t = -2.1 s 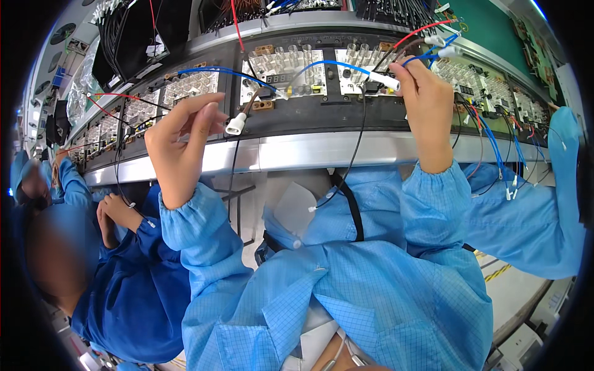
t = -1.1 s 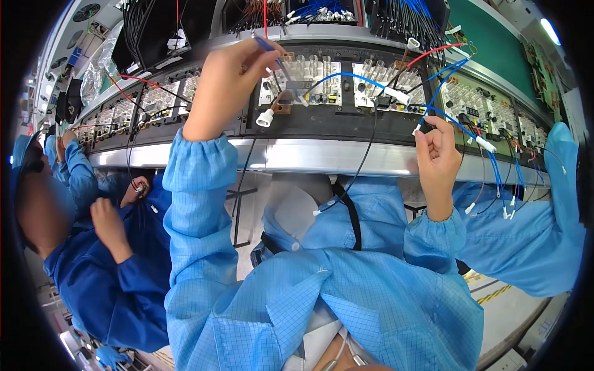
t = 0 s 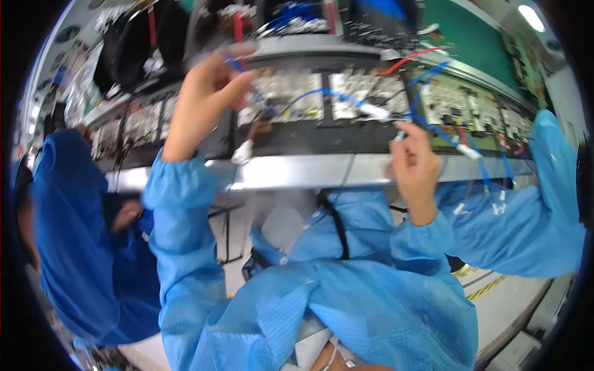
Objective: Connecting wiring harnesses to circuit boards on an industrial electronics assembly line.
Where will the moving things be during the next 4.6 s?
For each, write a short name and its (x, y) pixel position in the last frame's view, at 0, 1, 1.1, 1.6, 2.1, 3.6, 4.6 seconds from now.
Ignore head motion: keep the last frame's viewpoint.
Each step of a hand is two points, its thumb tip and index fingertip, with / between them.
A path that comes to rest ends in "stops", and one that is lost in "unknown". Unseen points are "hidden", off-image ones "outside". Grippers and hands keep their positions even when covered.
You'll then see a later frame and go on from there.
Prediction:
green fixture cover plate: (522, 67) (522, 67) (522, 67) (522, 67) (522, 67) (528, 64) (503, 76)
blue and black wire harness: (243, 72) (261, 102) stops
blue and black wire harness: (425, 82) (442, 91) stops
left hand: (253, 75)/(254, 52) (249, 108)/(250, 51) (229, 110)/(227, 57) (279, 354)/(261, 328) (359, 283)/(389, 267) (428, 179)/(438, 167) (475, 215)/(482, 217)
right hand: (396, 144)/(399, 125) (416, 236)/(418, 232) (424, 269)/(426, 270) (521, 343)/(514, 338) unknown

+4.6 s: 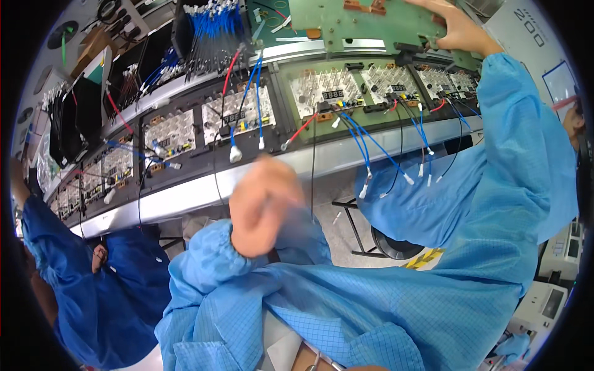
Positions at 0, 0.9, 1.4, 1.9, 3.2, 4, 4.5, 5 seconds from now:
green fixture cover plate: (371, 22) (343, 53) (344, 48) (345, 51) (354, 54) (358, 58) (356, 61) (356, 69)
left hand: (284, 201)/(297, 202) (278, 74)/(271, 58) (273, 58)/(275, 48) (279, 64)/(276, 54) (298, 75)/(303, 52) (301, 74)/(310, 54) (304, 80)/(310, 60) (301, 85)/(310, 66)
right hand: (435, 43)/outside (408, 70)/(371, 44) (412, 62)/(373, 41) (409, 61)/(368, 41) (406, 65)/(362, 41) (407, 67)/(363, 44) (405, 73)/(365, 47) (407, 74)/(367, 48)

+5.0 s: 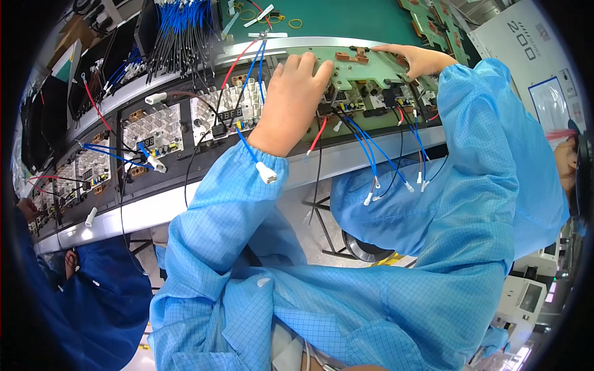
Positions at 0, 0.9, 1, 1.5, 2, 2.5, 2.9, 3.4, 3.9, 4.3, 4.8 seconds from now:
green fixture cover plate: (357, 70) (354, 82) (355, 82) (357, 85) (356, 87) (359, 84) (356, 84) (353, 84) (354, 85) stops
left hand: (312, 84)/(325, 65) (312, 91)/(325, 71) (312, 91)/(324, 71) (309, 93)/(318, 83) (314, 96)/(319, 86) (330, 66)/(325, 56) (338, 70)/(327, 52) (338, 71)/(327, 54) (337, 71)/(327, 55) (335, 71)/(327, 52) (332, 73)/(327, 53)
right hand: (411, 80)/(372, 51) (405, 86)/(373, 51) (406, 87)/(374, 51) (402, 90)/(372, 50) (406, 93)/(377, 49) (391, 54)/(386, 53) (393, 51)/(386, 55) (398, 54)/(385, 54) (411, 50)/(388, 52) (408, 48)/(384, 55) (421, 50)/(398, 56)

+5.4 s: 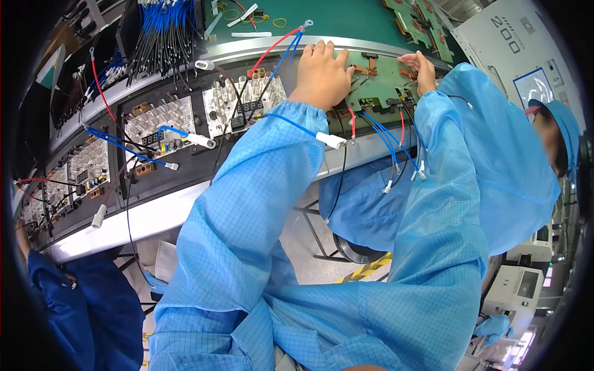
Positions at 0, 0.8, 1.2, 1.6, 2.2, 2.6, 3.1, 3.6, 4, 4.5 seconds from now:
green fixture cover plate: (367, 85) (369, 81) (349, 83) stops
brown wire with white connector: hidden hidden hidden hidden hidden hidden hidden (42, 80) (25, 141) hidden
left hand: (352, 70)/(344, 51) (351, 73)/(339, 48) (342, 109)/(339, 60) (225, 295)/(232, 274) (96, 303)/(106, 295) (83, 285)/(88, 277) (63, 279)/(65, 274) (49, 284)/(52, 270) (56, 291)/(56, 283) unknown
right hand: (418, 49)/(402, 55) (402, 63)/(397, 57) (407, 46)/(400, 42) (364, 34)/(352, 16) unknown

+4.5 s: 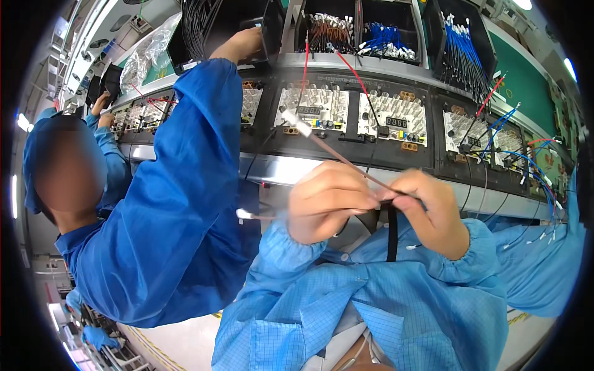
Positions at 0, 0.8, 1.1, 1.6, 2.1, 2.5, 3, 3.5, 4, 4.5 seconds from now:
brown wire with white connector: (274, 217) (274, 125) (274, 122) (274, 117) (273, 108) (273, 109) (274, 101) stops
brown wire with white connector: (343, 160) (515, 129) (514, 127) (507, 121) (435, 120) (423, 121) (424, 117) (425, 112) (409, 109) (397, 139)
left hand: (361, 205)/(365, 197) (295, 117)/(300, 111) (293, 116)/(299, 110) (292, 115)/(298, 107) (290, 111)/(295, 104) (298, 110)/(299, 104) (289, 123)/(285, 113) (283, 158)/(292, 154) (290, 164)/(293, 158) (285, 166)/(289, 161)
right hand: (397, 194)/(393, 194) (482, 149)/(470, 154) (477, 145)/(464, 150) (461, 134)/(451, 139) (417, 123)/(410, 123) (409, 124)/(404, 125) (410, 122)/(403, 122) (407, 120)/(403, 121) (403, 117)/(400, 121) (407, 142)/(393, 122)

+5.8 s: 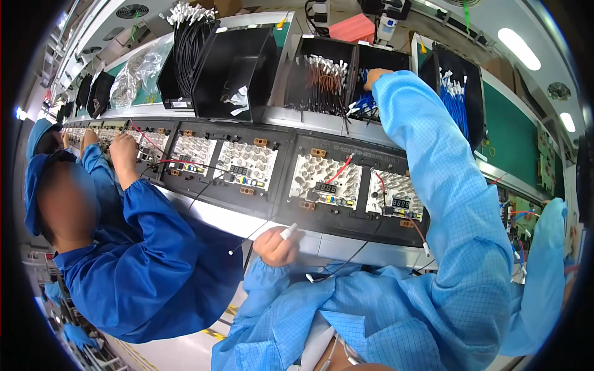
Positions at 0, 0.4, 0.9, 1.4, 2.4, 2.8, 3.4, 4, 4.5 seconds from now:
blue and black wire harness: hidden (371, 73) (382, 55) (438, 274) (343, 326) (358, 315) (312, 268) (303, 226) (299, 224)
blue and black wire harness: hidden (374, 73) (391, 43) (484, 244) (493, 249) (486, 266) (453, 227) (439, 219) (435, 216)
left hand: (292, 237)/(299, 233) (292, 240)/(300, 230) (297, 266)/(303, 266) (361, 304)/(395, 312) (365, 331)/(370, 327) (363, 323)/(373, 323) (331, 239)/(342, 236) (331, 212)/(334, 205) (325, 208)/(332, 201)
right hand: (368, 91)/(375, 84) (369, 70)/(375, 78) (392, 23)/(391, 32) (499, 231)/(475, 223) (490, 267)/(476, 263) (463, 258)/(466, 263) (433, 219)/(430, 215) (420, 211)/(417, 209) (420, 207)/(415, 205)

